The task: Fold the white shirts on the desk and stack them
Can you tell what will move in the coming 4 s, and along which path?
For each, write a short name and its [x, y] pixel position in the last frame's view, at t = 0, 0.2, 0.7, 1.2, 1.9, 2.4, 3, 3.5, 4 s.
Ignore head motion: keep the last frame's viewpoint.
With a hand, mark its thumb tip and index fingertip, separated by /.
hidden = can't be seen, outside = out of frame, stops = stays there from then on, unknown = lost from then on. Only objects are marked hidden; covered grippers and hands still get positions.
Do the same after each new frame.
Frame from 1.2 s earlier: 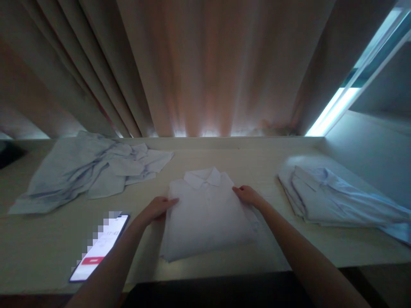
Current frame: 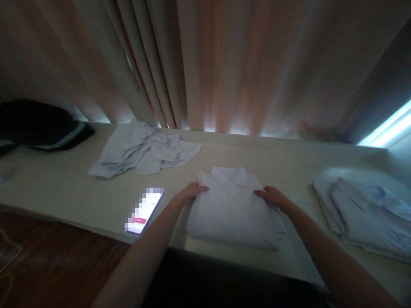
white collared shirt: [231, 208] [229, 205] [236, 167] [231, 217] [229, 207] [230, 201] [231, 203] [227, 203] [234, 224]
left hand: [210, 189]/[209, 189] [210, 187]/[211, 188] [205, 174]/[206, 171] [205, 220]/[204, 209] [203, 194]/[203, 195] [202, 186]/[201, 185] [227, 207]/[226, 193] unknown
right hand: [255, 191]/[258, 195] [256, 190]/[255, 196] [285, 185]/[280, 180] [277, 230]/[274, 216] [269, 203]/[268, 206] [272, 195]/[270, 194] [248, 199]/[246, 190] [262, 200]/[266, 201] unknown

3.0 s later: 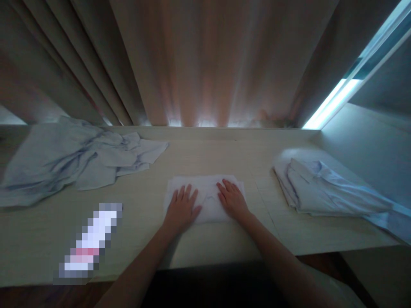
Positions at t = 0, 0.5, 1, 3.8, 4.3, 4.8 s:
white collared shirt: [205, 199] [202, 200] [210, 225] hidden [329, 184] [329, 184]
white collared shirt: [58, 158] [58, 158] [58, 158] [56, 150] [197, 165] [235, 276]
right hand: [220, 194]/[217, 184] [233, 192]/[237, 191] unknown

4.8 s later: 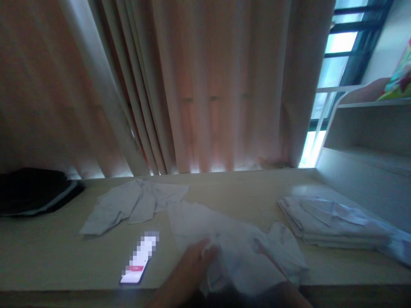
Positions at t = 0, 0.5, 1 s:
white collared shirt: [234, 248] [221, 280] [235, 268]
left hand: [212, 239]/[213, 247] [201, 222]/[197, 224] outside/[194, 255]

